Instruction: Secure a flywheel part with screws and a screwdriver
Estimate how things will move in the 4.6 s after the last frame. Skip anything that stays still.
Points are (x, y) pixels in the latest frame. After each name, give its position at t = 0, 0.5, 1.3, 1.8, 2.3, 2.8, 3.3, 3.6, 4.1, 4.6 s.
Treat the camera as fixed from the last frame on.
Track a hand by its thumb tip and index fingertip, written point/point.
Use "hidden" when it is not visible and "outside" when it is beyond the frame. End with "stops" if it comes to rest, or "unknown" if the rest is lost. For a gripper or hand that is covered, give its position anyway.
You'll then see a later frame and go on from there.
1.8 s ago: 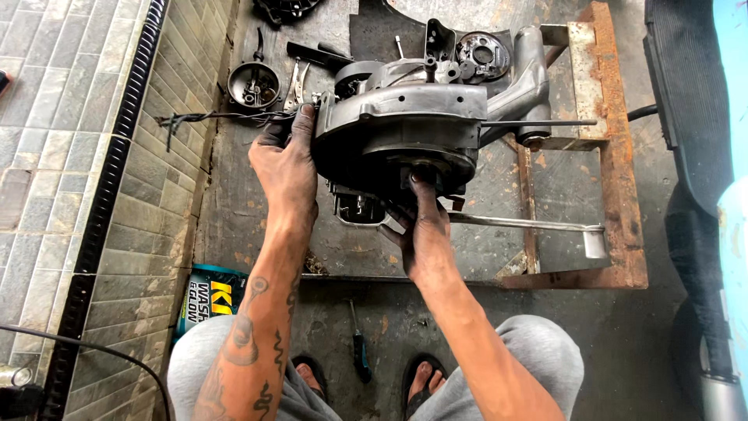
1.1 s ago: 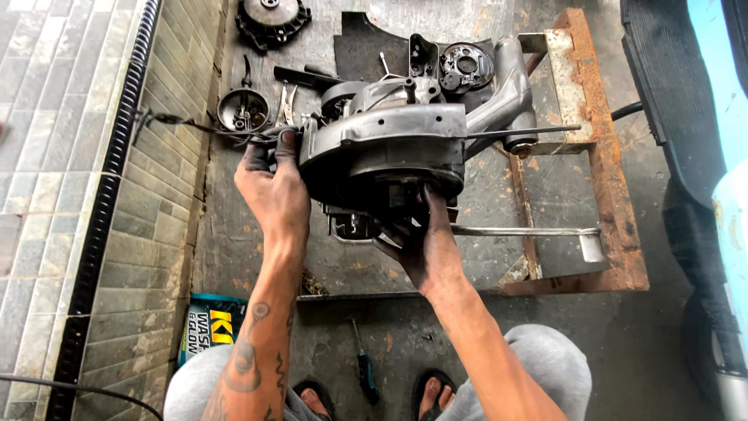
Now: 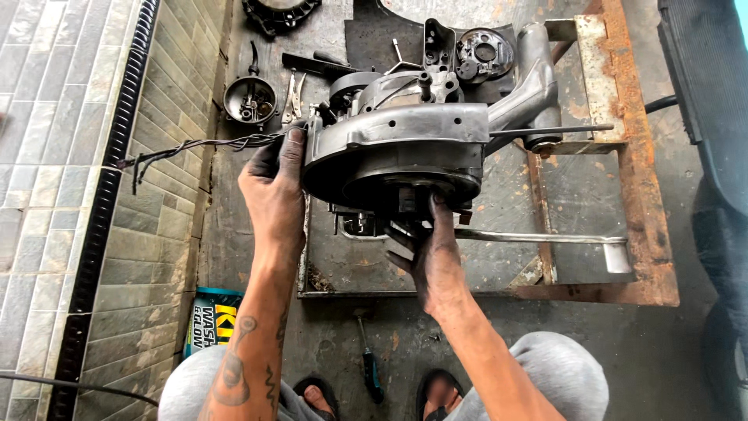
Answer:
twisted black wire bundle: (210, 143) (211, 148) (207, 131) (235, 130) (307, 139) (224, 117) (214, 135) (220, 147) (252, 139) (243, 122)
left hand: (307, 130)/(308, 132) (298, 140)/(300, 141) (296, 131)/(297, 133) (291, 123)/(295, 128) (297, 140)/(306, 108) (290, 127)/(290, 116) (279, 127)/(274, 120) (272, 134)/(273, 132) (299, 135)/(300, 132) (308, 136)/(301, 128)
right hand: (435, 195)/(408, 198) (380, 220)/(456, 201) (425, 198)/(412, 213) (431, 195)/(427, 202) (414, 211)/(439, 196) (417, 200)/(437, 202) (428, 192)/(414, 208) (434, 192)/(412, 210) (438, 193)/(413, 206) (440, 194)/(410, 203)

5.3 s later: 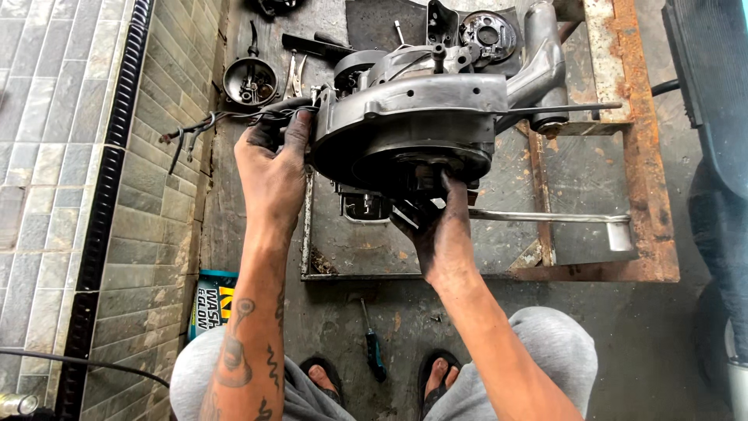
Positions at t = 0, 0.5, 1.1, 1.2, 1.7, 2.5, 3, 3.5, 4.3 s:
left hand: (307, 109)/(305, 99) (309, 105)/(314, 109) (412, 177)/(396, 173) (419, 174)/(403, 171) (413, 168)/(413, 174) (395, 165)/(414, 182) (400, 162)/(397, 170) (404, 165)/(390, 172) (387, 171)/(385, 167)
right hand: (444, 172)/(424, 174) (469, 184)/(432, 180) (457, 186)/(433, 182) (457, 184)/(434, 184) (455, 159)/(454, 171) (435, 167)/(449, 158) (442, 165)/(440, 168) (457, 164)/(441, 174) (442, 195)/(476, 197)

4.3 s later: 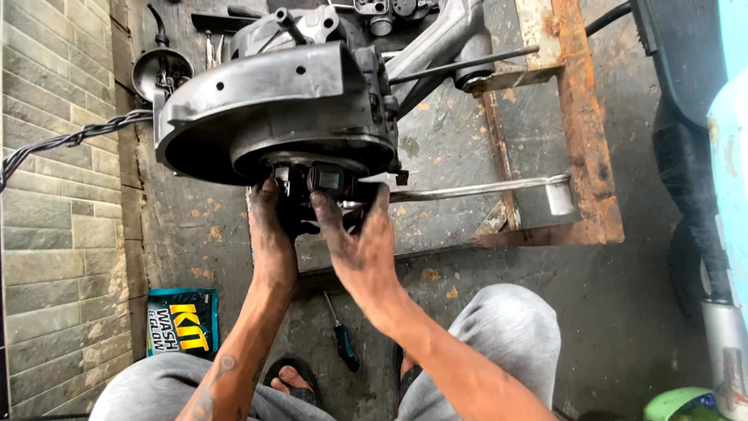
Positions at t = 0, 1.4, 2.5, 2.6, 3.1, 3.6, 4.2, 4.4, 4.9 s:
black stator plate with coils: (316, 182) (304, 177) (295, 183) (290, 183) (295, 177) (298, 181) (278, 189) (278, 186) (289, 186)
left hand: (270, 173)/(281, 165) (300, 184)/(258, 168) (308, 199)/(256, 193) (307, 202)/(258, 197) (308, 205)/(261, 197) (266, 187)/(264, 183) (272, 183)/(303, 176) (270, 181)/(295, 181) (283, 180)/(291, 179)
right hand: (315, 200)/(384, 185) (335, 169)/(328, 178) (329, 166)/(311, 187) (323, 160)/(310, 182) (336, 171)/(319, 191) (327, 171)/(313, 186) (244, 190)/(283, 216) (271, 182)/(291, 187) (272, 173)/(321, 174)

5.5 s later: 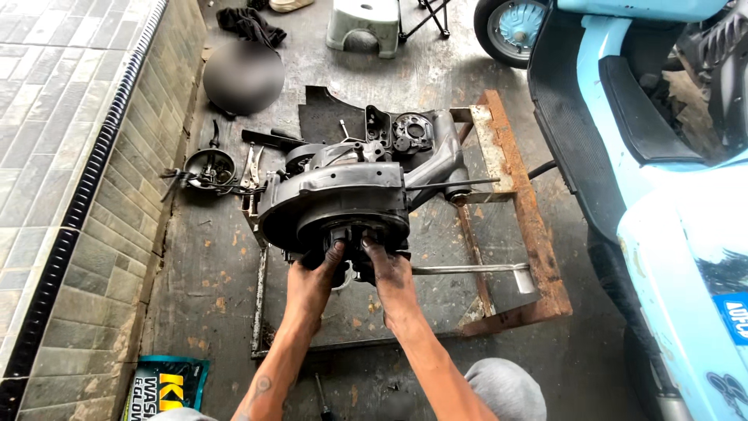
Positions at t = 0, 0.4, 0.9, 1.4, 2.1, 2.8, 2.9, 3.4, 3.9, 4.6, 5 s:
twisted black wire bundle: (210, 185) (210, 185) (210, 185) (210, 185) (210, 185) (210, 185) (210, 185) (210, 185) (210, 185) (236, 168) (219, 171)
left hand: (347, 239)/(341, 248) (344, 236)/(341, 241) (347, 234)/(336, 240) (352, 233)/(336, 230) (340, 234)/(336, 245) (313, 239)/(350, 236) (314, 236)/(353, 231) (315, 233)/(353, 234) (300, 269)/(294, 250) (227, 178)/(217, 163) (218, 187)/(220, 166)
right hand: (361, 227)/(359, 245) (360, 236)/(358, 244) (358, 235)/(354, 245) (358, 232)/(356, 241) (346, 238)/(353, 242) (324, 256)/(374, 239) (321, 258)/(376, 240) (318, 253)/(374, 235) (320, 247)/(349, 229) (321, 252)/(363, 227) (318, 250)/(362, 216)

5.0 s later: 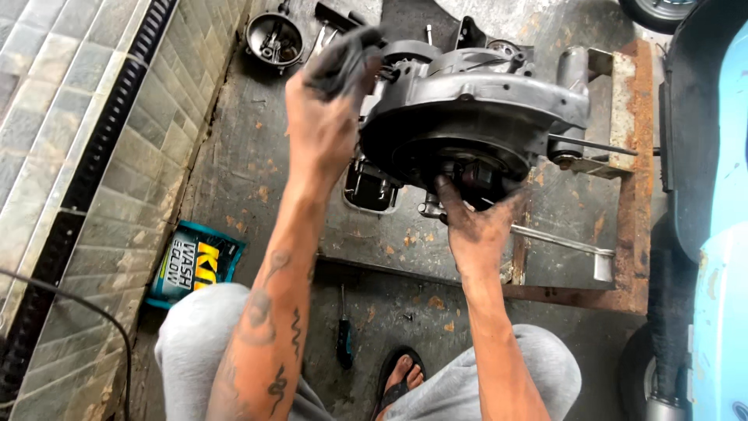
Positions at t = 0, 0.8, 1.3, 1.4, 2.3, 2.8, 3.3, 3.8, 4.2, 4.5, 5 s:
black stator plate with coils: (470, 173) (472, 173) (470, 176) (470, 175) (472, 171) (453, 175) (458, 174) (461, 170) (459, 173) (466, 171) (472, 171)
twisted black wire bundle: (365, 44) (317, 59) (343, 55) (345, 55) (361, 73) (346, 91) stops
left hand: (377, 65)/(373, 37) (367, 71)/(368, 70) (393, 74)/(389, 68) (392, 72)/(393, 73) (391, 78)/(387, 73) (407, 177)/(408, 171) (419, 173)/(422, 171) (419, 168)/(421, 170) (415, 175)/(412, 170) (422, 185)/(431, 177) (463, 178)/(456, 178)
right hand: (443, 179)/(506, 155) (450, 170)/(500, 164) (446, 179)/(503, 162) (445, 180)/(500, 164) (426, 187)/(526, 176) (428, 188)/(519, 179) (425, 185)/(515, 174) (448, 182)/(509, 170) (441, 196)/(493, 185) (448, 190)/(496, 181) (467, 182)/(503, 175)

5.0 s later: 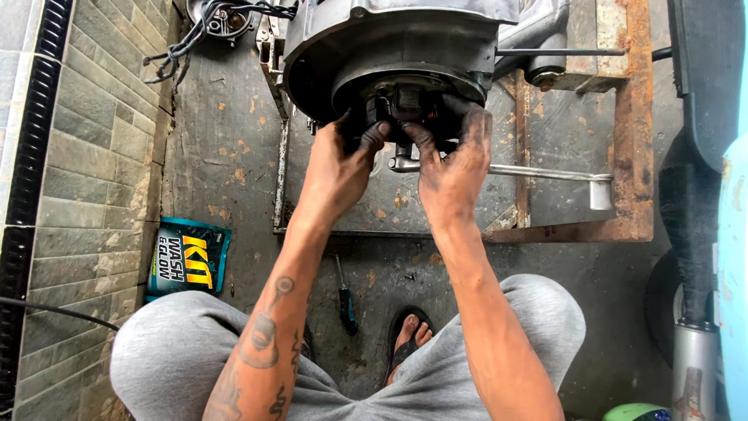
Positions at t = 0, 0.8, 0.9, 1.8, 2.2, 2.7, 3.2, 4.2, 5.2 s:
black stator plate with coils: (408, 105) (407, 104) (405, 104) (415, 116) (412, 115) (413, 114) (416, 116) (408, 140) (408, 119)
left hand: (397, 114)/(395, 117) (393, 120)/(388, 108) (390, 121)/(387, 109) (415, 126)/(403, 110) (414, 133)/(404, 121) (411, 126)/(401, 118) (416, 133)/(353, 106) (389, 142)/(362, 124) (381, 152)/(380, 108)
right hand: (405, 119)/(444, 103) (405, 119)/(460, 94) (417, 125)/(451, 102) (437, 140)/(453, 118) (433, 135)/(451, 120) (457, 165)/(474, 137) (418, 187)/(433, 152) (423, 185)/(455, 152) (404, 187)/(450, 140)

